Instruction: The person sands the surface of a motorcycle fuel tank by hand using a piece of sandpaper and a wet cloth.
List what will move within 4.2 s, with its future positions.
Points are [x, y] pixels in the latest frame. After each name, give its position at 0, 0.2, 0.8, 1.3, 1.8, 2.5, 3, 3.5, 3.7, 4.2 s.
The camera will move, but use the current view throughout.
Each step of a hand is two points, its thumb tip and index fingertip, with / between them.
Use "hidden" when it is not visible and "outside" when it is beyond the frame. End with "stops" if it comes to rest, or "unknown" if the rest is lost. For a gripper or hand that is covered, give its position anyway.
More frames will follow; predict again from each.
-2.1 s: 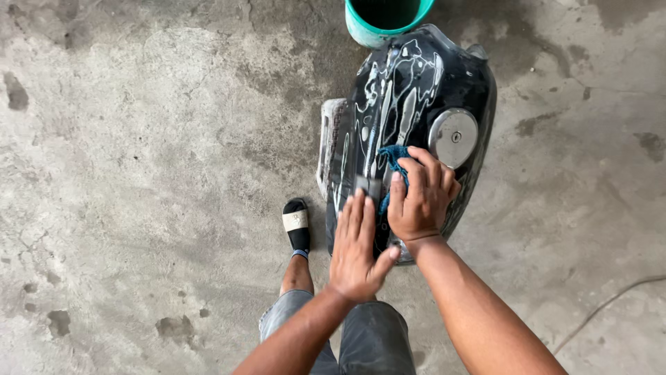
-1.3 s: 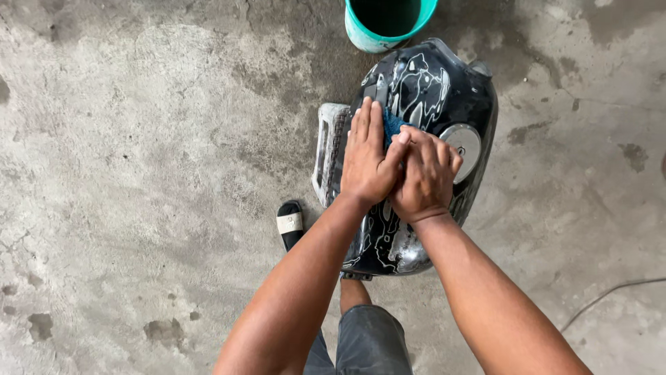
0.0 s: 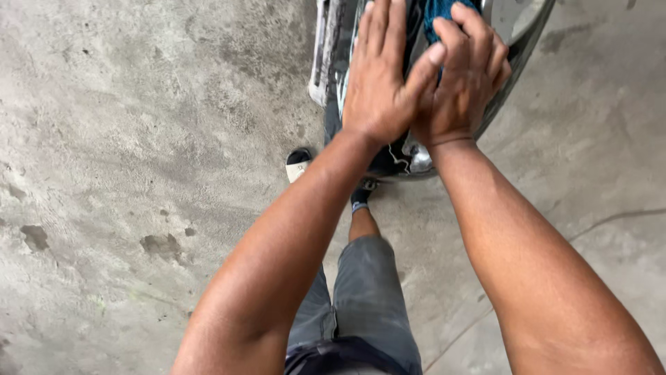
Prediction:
dark grey sandpaper block: [387, 56] [382, 71] [389, 96] [391, 66] [394, 73] [409, 16] [395, 33] [407, 28] [393, 154] [398, 147]
blue cloth: [441, 19] [439, 25] [441, 35] [439, 38] [442, 41] [446, 43] [442, 50] [447, 55] stops
left hand: [438, 72]/[396, 10] [425, 151]/[384, 83] [436, 166]/[391, 102] [435, 139]/[388, 79] [441, 148]/[391, 88] [455, 85]/[407, 33] [438, 103]/[389, 51] [447, 95]/[404, 39] [436, 217]/[393, 157] [440, 208]/[397, 151]
right hand: [427, 60]/[438, 29] [430, 63]/[444, 26] [428, 78]/[438, 43] [424, 83]/[433, 51] [429, 85]/[437, 52] [428, 88]/[444, 55] [430, 92]/[440, 63] [433, 93]/[444, 66] [436, 98]/[444, 68] [438, 97]/[444, 68]

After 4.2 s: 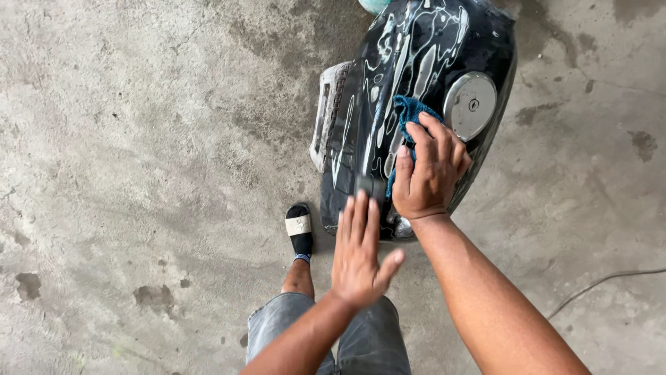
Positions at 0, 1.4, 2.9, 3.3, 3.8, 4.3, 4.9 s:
dark grey sandpaper block: [368, 191] [375, 103] [361, 186] [361, 189] [362, 167] [366, 137] [369, 171]
blue cloth: [411, 117] [413, 110] [423, 123] [430, 121] [426, 115] [424, 111] [439, 99]
left hand: [404, 245]/[368, 193] [408, 176]/[367, 132] [402, 248]/[366, 191] [398, 254]/[363, 199] [400, 234]/[365, 178] [407, 206]/[369, 153] [408, 237]/[370, 181]
right hand: [401, 150]/[406, 125] [406, 153]/[409, 126] [421, 153]/[424, 128] [422, 154]/[427, 129] [418, 149]/[424, 124] [417, 140]/[424, 116] [427, 131]/[433, 107]

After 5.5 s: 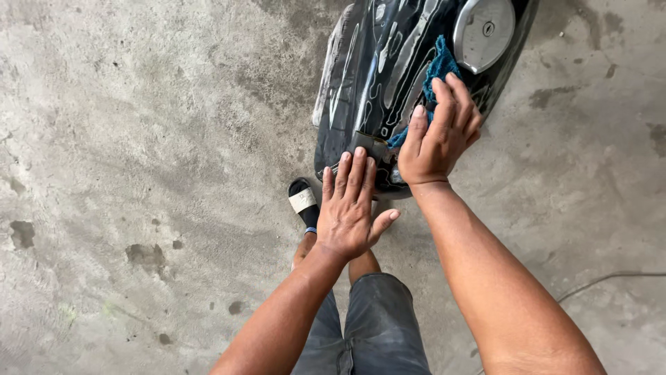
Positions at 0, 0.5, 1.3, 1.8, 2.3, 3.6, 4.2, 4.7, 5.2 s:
dark grey sandpaper block: [367, 147] [367, 145] [381, 83] [372, 66] [374, 68] [348, 150] [347, 144] [344, 168] [353, 146]
blue cloth: [438, 71] [431, 76] [425, 78] [422, 75] [421, 72] [417, 65] [419, 70] [410, 79] [412, 69]
left hand: [403, 210]/[370, 153] [403, 207]/[369, 147] [410, 166]/[378, 103] [408, 142]/[372, 83] [411, 149]/[375, 88] [389, 212]/[351, 157] [383, 207]/[348, 153] [379, 228]/[347, 175] [387, 217]/[354, 159]
right hand: [423, 107]/[435, 81] [416, 109]/[430, 81] [414, 111]/[425, 85] [409, 107]/[422, 81] [406, 109]/[419, 82] [402, 108]/[414, 80] [401, 108]/[415, 81] [398, 116]/[409, 90] [397, 110]/[408, 84]

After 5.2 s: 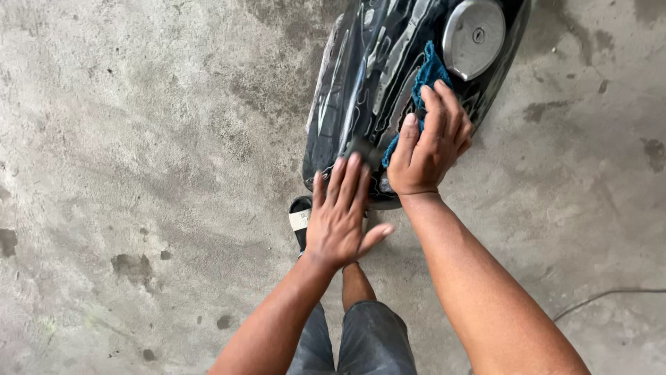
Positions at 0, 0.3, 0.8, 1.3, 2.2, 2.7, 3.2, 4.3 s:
dark grey sandpaper block: [362, 152] [384, 66] [380, 64] [367, 126] [360, 142] [371, 92] [366, 72] [319, 169]
blue cloth: [429, 75] [431, 70] [433, 68] [432, 73] [431, 75] [432, 78] [425, 79] [384, 113]
left hand: [397, 227]/[363, 166] [423, 154]/[381, 90] [421, 148]/[379, 85] [408, 204]/[370, 142] [398, 214]/[363, 151] [408, 174]/[372, 110] [407, 148]/[368, 90] [319, 193]/[309, 158]
right hand: [411, 116]/[423, 90] [411, 114]/[422, 86] [413, 115]/[426, 88] [415, 113]/[428, 84] [413, 114]/[424, 88] [416, 116]/[428, 88] [409, 119]/[423, 89] [355, 121]/[355, 98]

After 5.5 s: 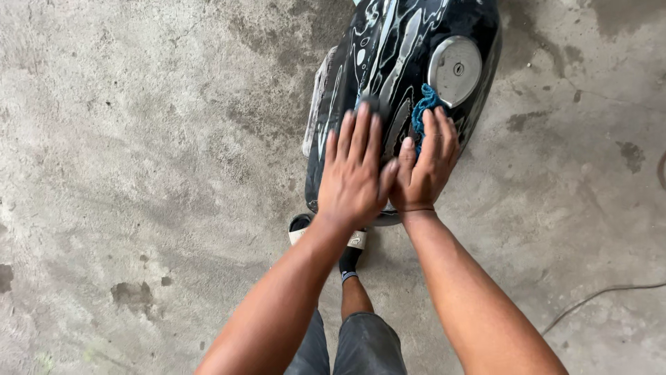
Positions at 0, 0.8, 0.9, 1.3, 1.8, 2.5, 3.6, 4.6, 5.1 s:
dark grey sandpaper block: [370, 106] [355, 179] [355, 174] [357, 171] [349, 172] [368, 95] [370, 100] [352, 111] [354, 105]
blue cloth: [424, 108] [418, 105] [419, 100] [422, 101] [408, 99] [405, 91] stops
left hand: [392, 165]/[370, 118] [375, 224]/[359, 179] [370, 223]/[358, 180] [370, 222]/[362, 177] [363, 215]/[357, 173] [373, 150]/[368, 110] [403, 172]/[371, 116] [383, 177]/[352, 126] [391, 171]/[357, 119]
right hand: [411, 137]/[429, 111] [404, 133]/[422, 106] [408, 131]/[423, 104] [407, 132]/[422, 103] [401, 131]/[411, 102] stops

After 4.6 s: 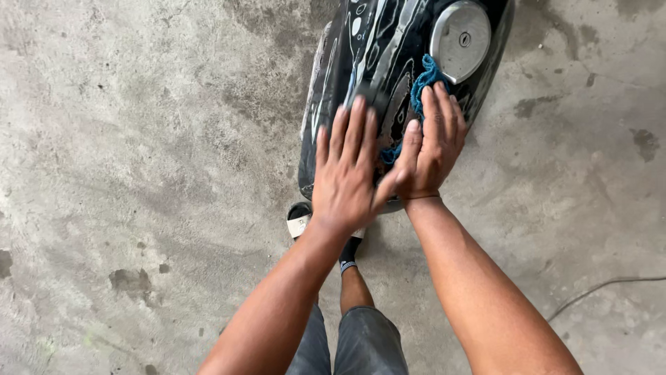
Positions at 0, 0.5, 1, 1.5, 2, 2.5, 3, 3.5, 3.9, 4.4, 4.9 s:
dark grey sandpaper block: [368, 100] [371, 93] [372, 90] [377, 97] [375, 144] [376, 159] [372, 184] [360, 182] [340, 204] [359, 177] [384, 94]
blue cloth: [426, 82] [427, 81] [418, 77] [420, 70] [420, 102] [428, 98] [427, 103] [404, 102] [394, 195] [435, 166] [432, 128]
left hand: [399, 171]/[367, 116] [408, 165]/[374, 108] [411, 161]/[374, 104] [415, 167]/[378, 110] [412, 213]/[377, 156] [414, 226]/[379, 167] [407, 241]/[378, 182] [377, 219]/[365, 182] [340, 225]/[331, 191] [367, 227]/[350, 185] [395, 146]/[382, 99]
right hand: [416, 121]/[428, 87] [420, 118]/[432, 86] [414, 114]/[421, 84] [416, 108]/[423, 76] [416, 132]/[424, 103] [419, 134]/[427, 105] [422, 140]/[429, 111] [415, 121]/[414, 96] [374, 213]/[360, 200] [426, 193]/[434, 168] [448, 122]/[455, 102]

